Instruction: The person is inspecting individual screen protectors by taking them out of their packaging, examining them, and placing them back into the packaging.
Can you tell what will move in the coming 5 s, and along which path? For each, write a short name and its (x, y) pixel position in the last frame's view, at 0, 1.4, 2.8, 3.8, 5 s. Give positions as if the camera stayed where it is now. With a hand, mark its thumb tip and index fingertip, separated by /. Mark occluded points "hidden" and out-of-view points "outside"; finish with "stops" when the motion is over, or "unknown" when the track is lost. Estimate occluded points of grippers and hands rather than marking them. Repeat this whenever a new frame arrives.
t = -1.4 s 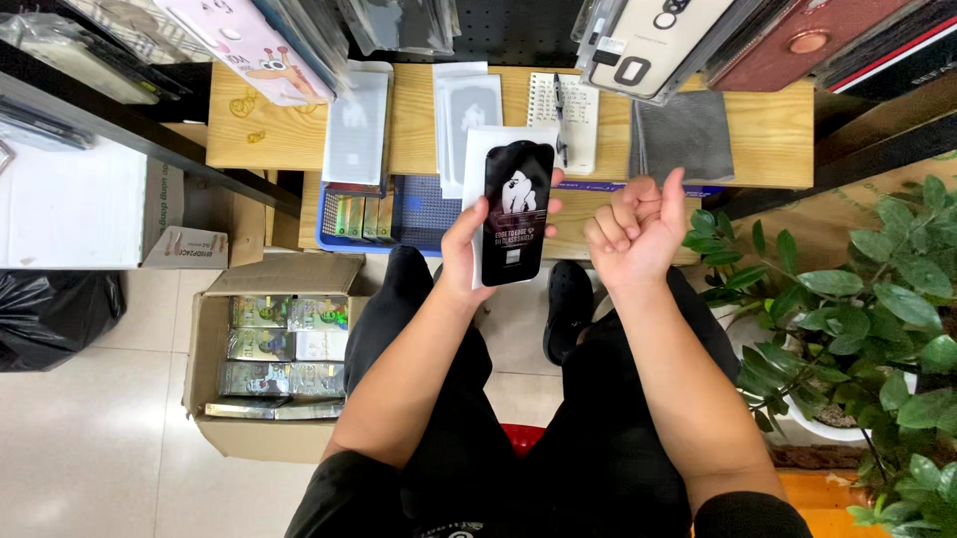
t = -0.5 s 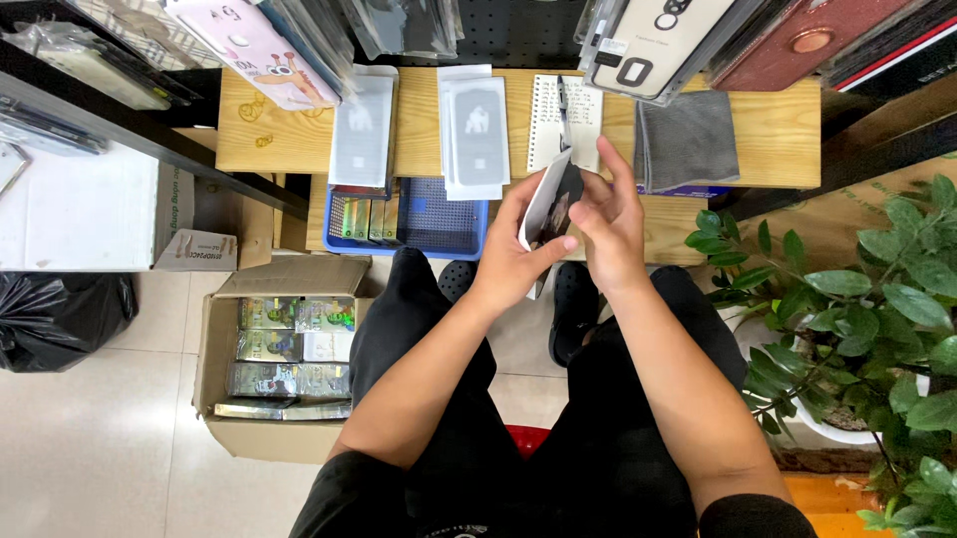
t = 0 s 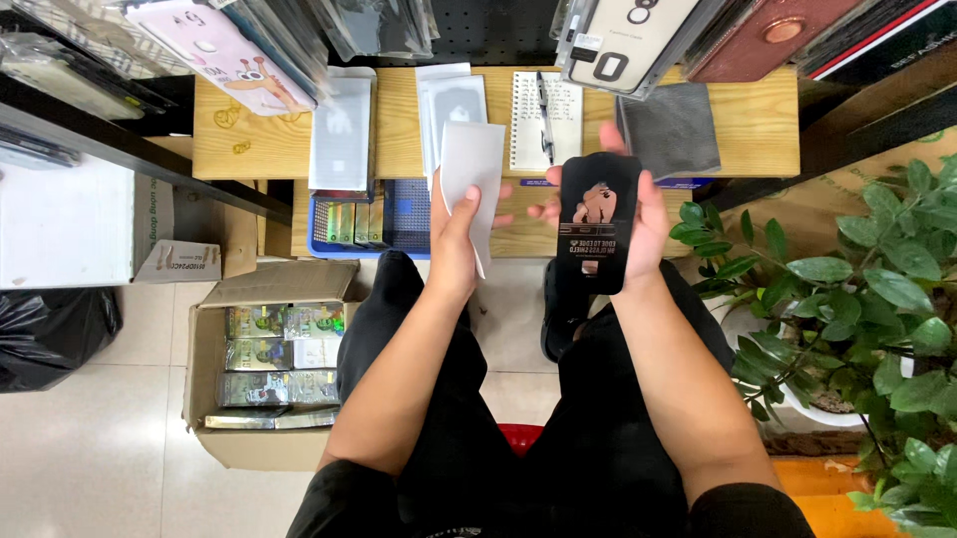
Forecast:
black screen protector with gorilla print: (597, 223) (583, 227) (582, 225) (579, 199) (613, 171)
white translucent sleeve: (471, 194) (486, 202) (493, 203) (503, 205) (545, 211)
left hand: (472, 189)/(458, 154) (451, 178)/(503, 172) (469, 185)/(505, 172) (489, 200)/(499, 160) (534, 223)/(543, 213)
right hand: (653, 173)/(608, 136) (633, 187)/(601, 149) (627, 179)/(589, 142) (562, 196)/(589, 144) (658, 153)/(680, 128)

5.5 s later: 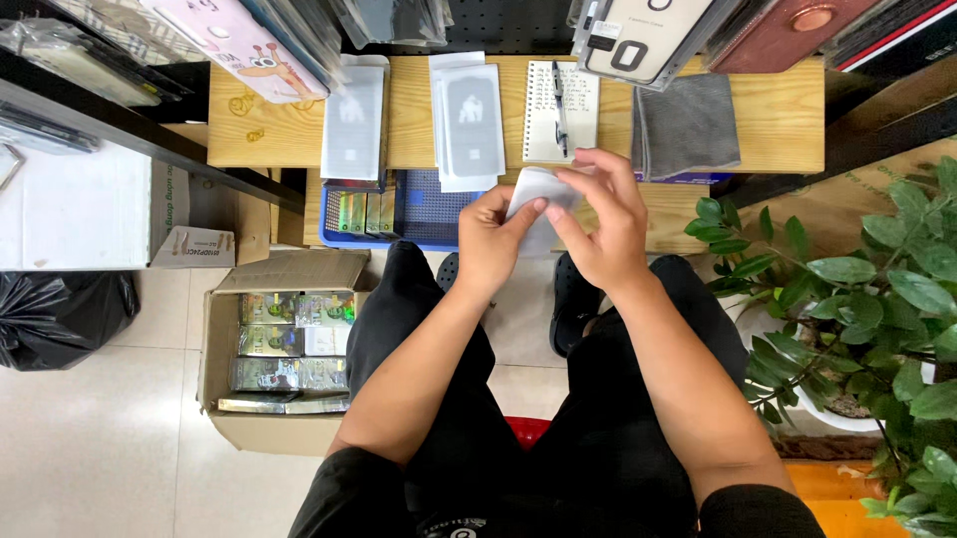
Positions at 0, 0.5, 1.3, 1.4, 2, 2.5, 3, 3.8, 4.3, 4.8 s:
black screen protector with gorilla print: (562, 182) (511, 195) (425, 156) (415, 152) (355, 125) stops
white translucent sleeve: (538, 199) (508, 191) (357, 99) (360, 97) (355, 122) stops
black screen protector with gorilla print: (471, 124) (471, 124) (471, 124) (471, 124) (471, 124) (471, 118) (515, 137) (518, 140) (575, 189) (684, 179)
white translucent sleeve: (471, 121) (471, 121) (471, 121) (471, 121) (471, 121) (471, 115) (515, 132) (515, 183) (567, 201) (573, 208)
left hand: (543, 203)/(538, 198) (498, 175)/(457, 155) (377, 126)/(348, 109) (378, 125)/(346, 106) (434, 118)/(402, 89) (475, 145)/(428, 121) (492, 152)/(490, 142) (513, 165)/(529, 151) (567, 220)/(576, 176) (556, 248)/(557, 185)
right hand: (553, 205)/(557, 174) (541, 210)/(535, 209) (509, 234)/(500, 216) (505, 240)/(496, 220) (503, 249)/(497, 224) (509, 250)/(503, 230) (523, 197)/(526, 181) (545, 194)/(541, 189) (587, 170)/(602, 126) (759, 142)/(729, 91)

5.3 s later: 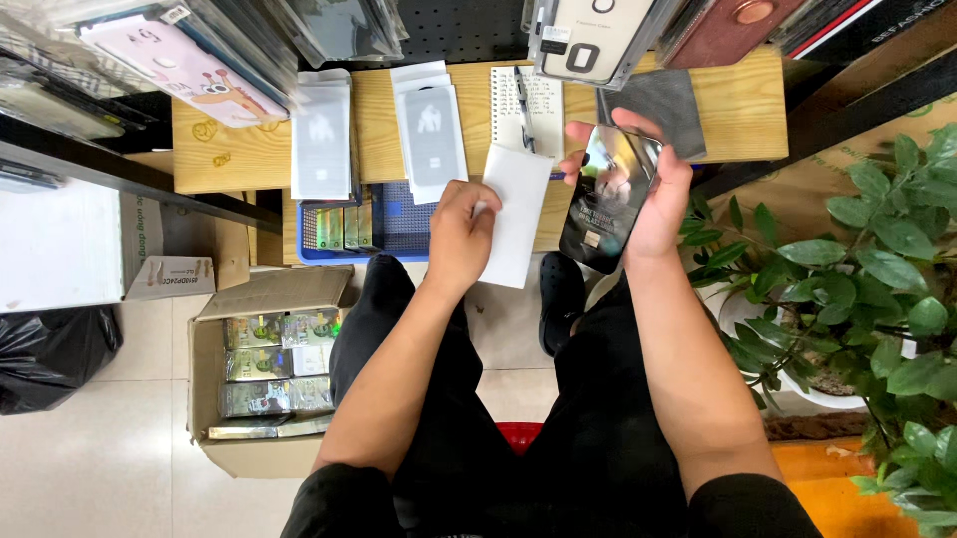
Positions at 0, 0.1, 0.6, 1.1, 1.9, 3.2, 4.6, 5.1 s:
black screen protector with gorilla print: (610, 197) (600, 194) (570, 176) (533, 187) (539, 194) (537, 202) stops
white translucent sleeve: (513, 215) (525, 221) (542, 227) (495, 143) stops
left hand: (486, 211)/(489, 198) (498, 218)/(514, 213) (536, 238)/(515, 175) (519, 237)/(480, 162) (508, 236)/(481, 167) (506, 226)/(483, 165) (507, 233)/(487, 168) (508, 235)/(488, 169)
right hand: (671, 151)/(618, 110) (667, 151)/(624, 113) (660, 165)/(652, 131) (608, 205)/(630, 112) (626, 198)/(613, 131) (617, 219)/(605, 152) stops

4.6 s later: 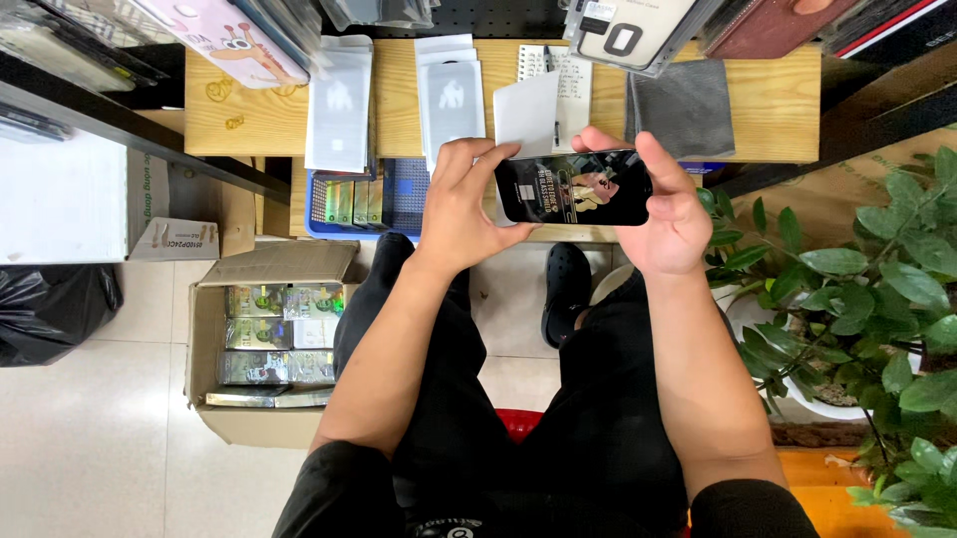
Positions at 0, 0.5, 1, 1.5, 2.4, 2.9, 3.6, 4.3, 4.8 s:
black screen protector with gorilla print: (573, 188) (573, 190) (570, 189) (570, 180) (594, 197) (596, 201) (562, 220) (502, 231) (469, 192)
white translucent sleeve: (525, 118) (528, 119) (520, 112) (518, 108) (551, 181) (553, 276) (579, 278) (576, 274) (575, 233)
left hand: (530, 218)/(516, 149) (530, 221)/(517, 150) (526, 213)/(509, 145) (526, 208)/(506, 145) (573, 257)/(543, 195) (588, 277)/(564, 239) (577, 251)/(583, 224) (458, 268)/(556, 231) (415, 230)/(531, 197)
right hand: (650, 210)/(647, 133) (649, 213)/(645, 135) (651, 211)/(647, 145) (661, 194)/(661, 123) (664, 199)/(641, 114) (646, 183)/(615, 113) (574, 204)/(594, 138) (592, 214)/(595, 180) (604, 172)/(605, 149)

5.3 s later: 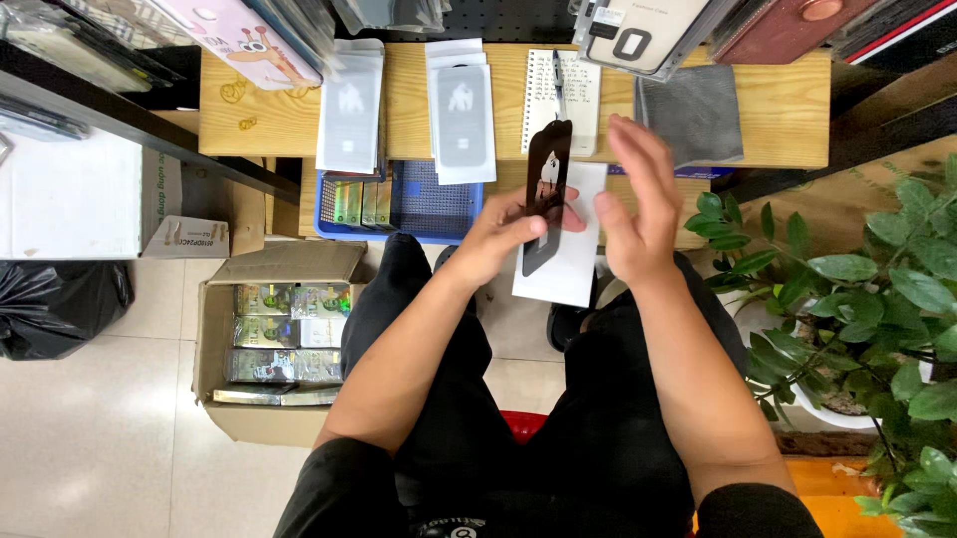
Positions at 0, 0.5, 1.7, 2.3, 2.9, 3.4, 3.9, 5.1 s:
black screen protector with gorilla print: (544, 196) (548, 195) (552, 226) (542, 228) (502, 196) (491, 190) (537, 226) (482, 189)
white translucent sleeve: (570, 239) (555, 247) (590, 270) (579, 273) (553, 171) (547, 191) (572, 246) (544, 170)
left hand: (550, 229)/(574, 199) (561, 233)/(572, 200) (514, 191)/(569, 209) (497, 192)/(563, 201) (458, 166)/(519, 164) (443, 162)/(502, 158) (516, 194)/(558, 195) (437, 156)/(507, 155)
right hand: (607, 178)/(611, 128) (565, 226)/(569, 152) (597, 183)/(593, 181) (570, 252)/(581, 154) (501, 292)/(482, 227) (541, 239)/(528, 204) (554, 232)/(561, 150) (492, 298)/(470, 234)

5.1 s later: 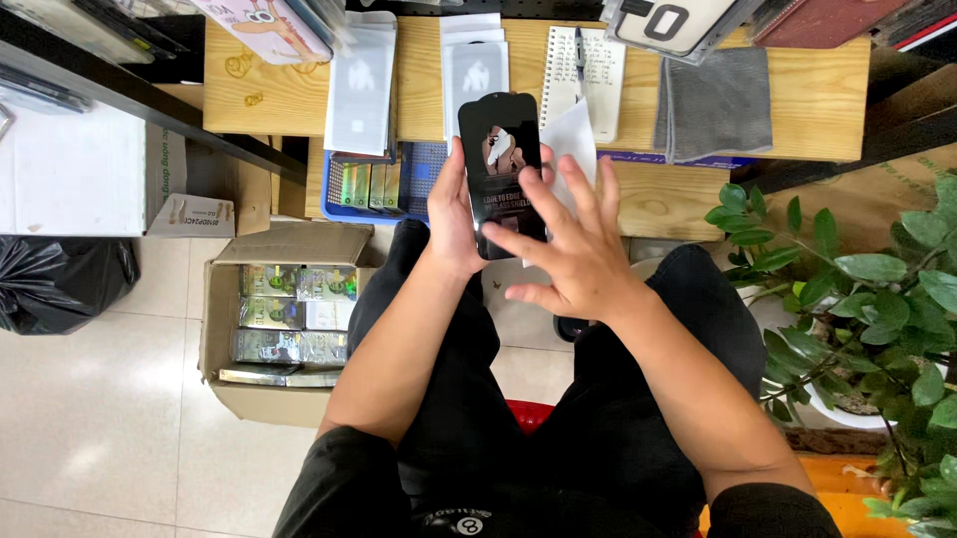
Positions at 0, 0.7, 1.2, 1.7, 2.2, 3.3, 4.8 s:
black screen protector with gorilla print: (502, 175) (505, 177) (538, 206) (540, 209) (509, 185) (473, 163) (481, 153)
white translucent sleeve: (570, 157) (568, 186) (585, 223) (586, 220) (560, 196) (537, 167) (543, 148)
left hand: (455, 139)/(531, 139) (461, 136)/(521, 140) (506, 152)/(546, 165) (511, 152)/(553, 168) (484, 136)/(526, 147) (427, 138)/(465, 120) (419, 135)/(461, 112)
right hand: (509, 291)/(487, 223) (562, 256)/(561, 170) (656, 239)/(608, 132) (578, 243)/(591, 135) (547, 282)/(537, 185) (538, 288)/(524, 204) (532, 253)/(546, 164)

